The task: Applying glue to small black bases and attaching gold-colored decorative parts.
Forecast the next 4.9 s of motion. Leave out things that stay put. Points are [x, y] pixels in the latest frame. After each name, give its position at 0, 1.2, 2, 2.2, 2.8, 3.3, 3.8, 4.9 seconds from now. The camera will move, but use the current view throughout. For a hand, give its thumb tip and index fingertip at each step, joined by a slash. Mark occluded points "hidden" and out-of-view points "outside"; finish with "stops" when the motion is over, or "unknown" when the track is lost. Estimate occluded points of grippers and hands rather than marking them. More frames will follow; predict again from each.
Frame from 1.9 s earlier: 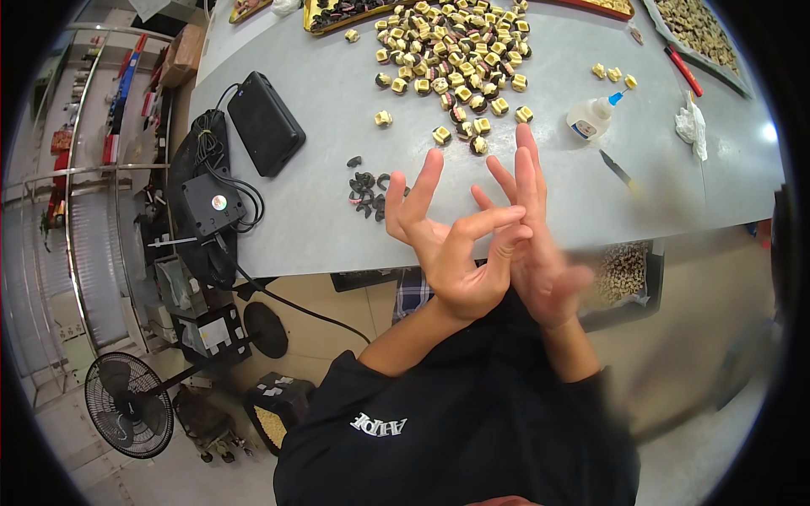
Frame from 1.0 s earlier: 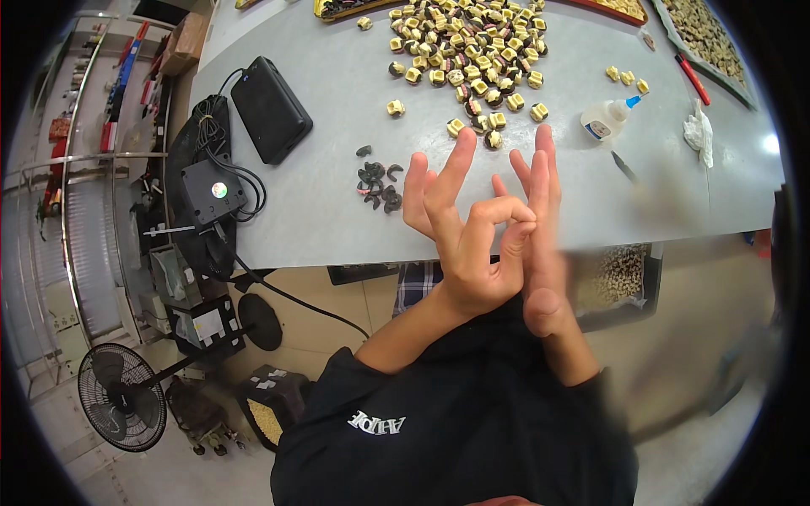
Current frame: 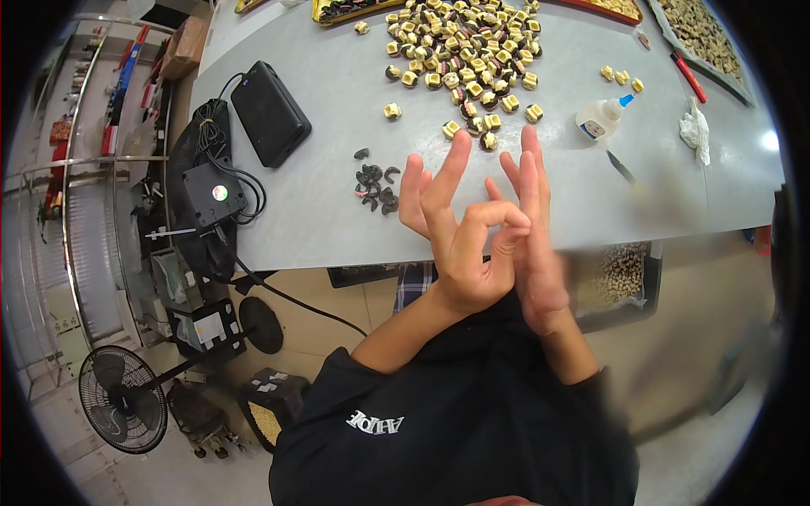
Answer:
right hand: [563, 282]/[532, 144] [555, 269]/[530, 145] [556, 281]/[533, 145] [568, 307]/[529, 144] unknown

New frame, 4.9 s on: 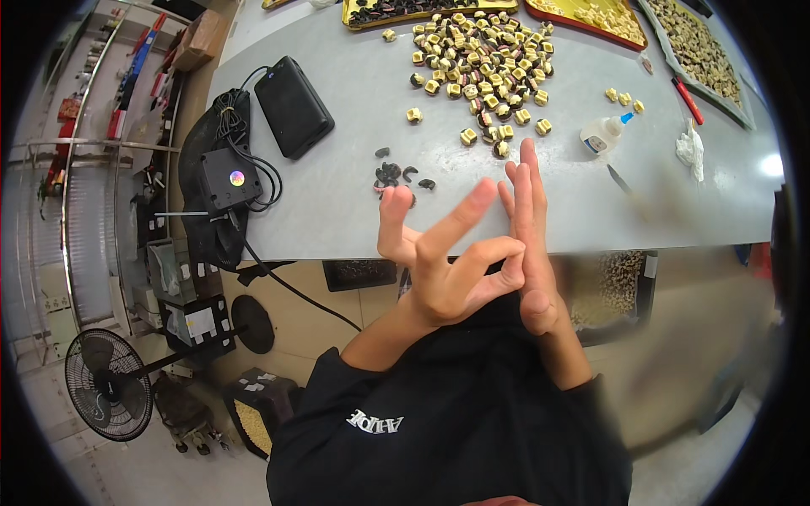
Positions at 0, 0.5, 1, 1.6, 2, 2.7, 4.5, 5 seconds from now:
glue bottle with blue nozzle: [602, 134] [602, 134] [602, 134] [602, 134] [618, 135] [596, 178] stops
small black curved base: [427, 185] [427, 185] [457, 187] [498, 165] [495, 178] [505, 198] [508, 211] [508, 210]
left hand: [521, 248]/[498, 247] [361, 192]/[351, 186] [439, 199]/[438, 180] [491, 172]/[494, 148] [492, 186]/[489, 167] [510, 211]/[511, 181] [516, 228]/[515, 195] [515, 229]/[515, 195]
right hand: [544, 309]/[527, 160] [462, 214]/[459, 189] [468, 189]/[465, 175] [603, 148]/[651, 128] [610, 130]/[619, 110] [635, 168]/[598, 149] [621, 166]/[591, 157] [621, 171]/[593, 161]

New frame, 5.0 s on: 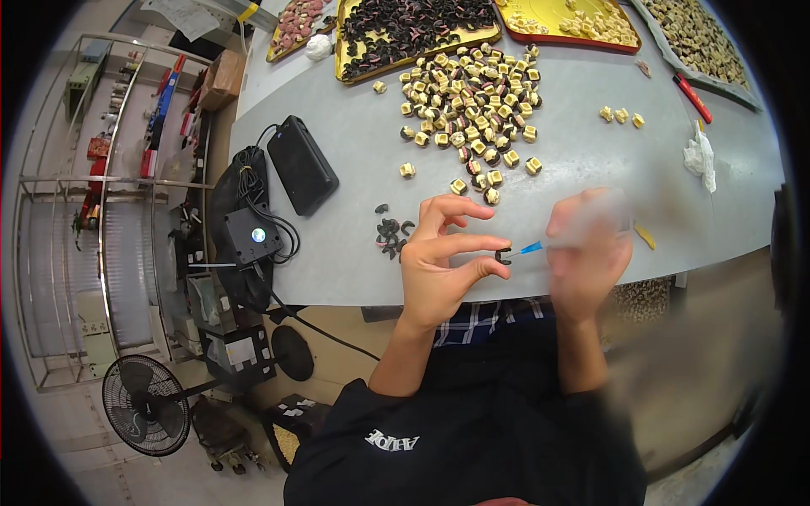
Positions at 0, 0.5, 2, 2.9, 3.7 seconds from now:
glue bottle with blue nozzle: [582, 226] hidden [586, 170] stops
small black curved base: [501, 256] hidden [495, 235] [482, 255] [505, 272]
gold decorative part: [638, 120] [638, 120] [638, 120] hidden [529, 274]

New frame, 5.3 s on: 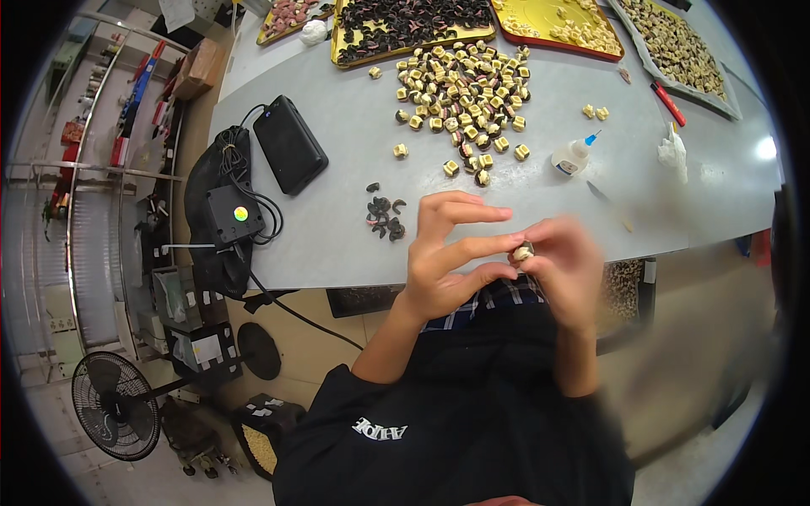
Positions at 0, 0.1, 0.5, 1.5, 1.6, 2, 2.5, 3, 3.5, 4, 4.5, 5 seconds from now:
glue bottle with blue nozzle: [572, 157] [572, 157] [572, 157] [572, 157] [572, 153] [573, 165] [581, 168] [577, 179] [573, 190] [564, 200] stops
small black curved base: [521, 249] [521, 255] [517, 230] [513, 166] stops
gold decorative part: [521, 254] [519, 260] [514, 233] [514, 162] stops
small black curved base: [397, 231] [397, 231] [397, 231] [397, 231] [383, 219] [383, 214] [404, 208] [450, 212] [468, 224] [479, 235] stops
left hand: [514, 271]/[511, 236] [516, 276]/[518, 243] [507, 250]/[516, 219] [380, 225]/[365, 213] [384, 229]/[370, 219] [387, 221]/[374, 215] [416, 214]/[399, 204] [442, 212]/[453, 195] [480, 240]/[475, 211] [491, 256]/[481, 224] unknown
right hand: [527, 257]/[526, 239] [523, 261]/[526, 243] [512, 240]/[514, 224] [569, 167]/[593, 140] [561, 162]/[584, 136] [564, 163]/[576, 144] [578, 165]/[589, 136] [572, 179]/[577, 148] [597, 181]/[572, 166] [592, 196]/[565, 184] [585, 194]/[560, 186] [588, 197]/[561, 189]

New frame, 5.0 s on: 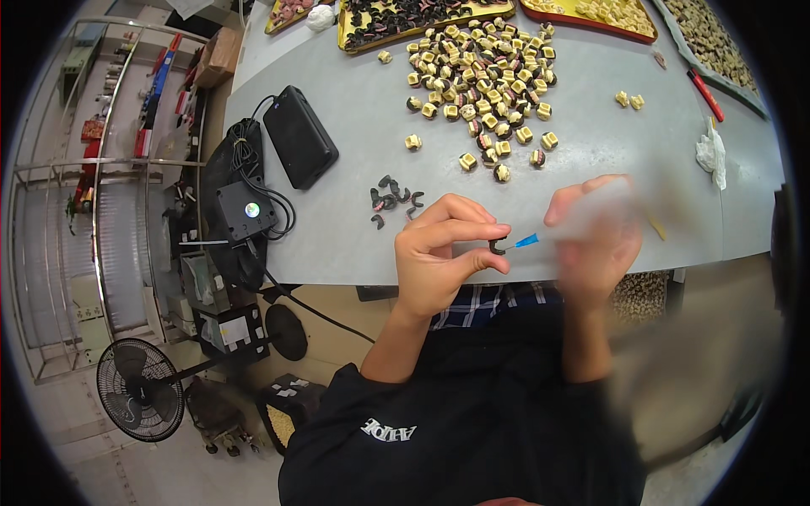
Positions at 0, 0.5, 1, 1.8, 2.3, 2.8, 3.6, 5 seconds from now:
glue bottle with blue nozzle: [589, 215] [595, 217] [597, 215] [599, 210] [668, 147] [616, 134] stops
small black curved base: [496, 245] [496, 245] [500, 244] [496, 240] [480, 231] [482, 237] [485, 246] [570, 218]
gold decorative part: [637, 101] [637, 101] [637, 101] [637, 101] [637, 101] [637, 101] [602, 250] [567, 229]
left hand: [510, 272]/[501, 232] [511, 272]/[500, 231] [512, 270]/[503, 231] [510, 263]/[501, 226] [497, 254]/[486, 218] unknown

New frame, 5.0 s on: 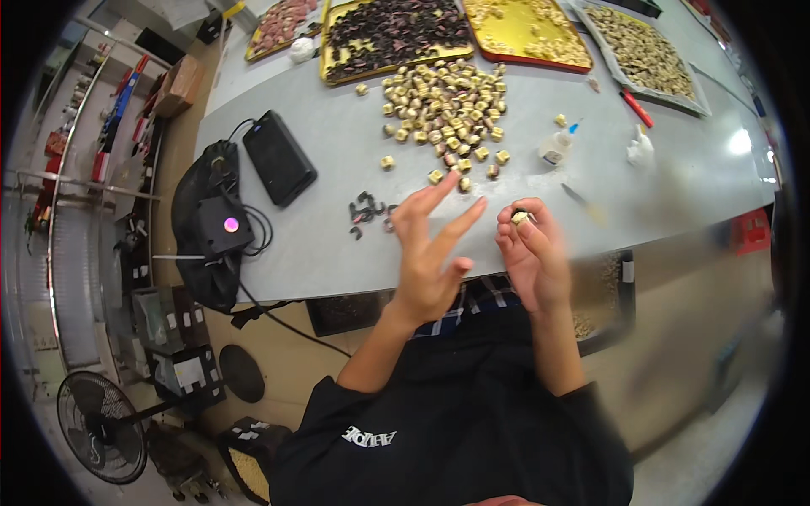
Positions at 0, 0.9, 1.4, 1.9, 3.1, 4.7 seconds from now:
gold decorative part: [520, 219] [535, 207] [527, 210] [527, 210] [529, 210] [521, 214]
right hand: [520, 223]/[507, 199] [530, 210]/[515, 195] [521, 216]/[510, 199] [520, 218]/[509, 199] [521, 220]/[522, 196] [532, 216]/[532, 195]

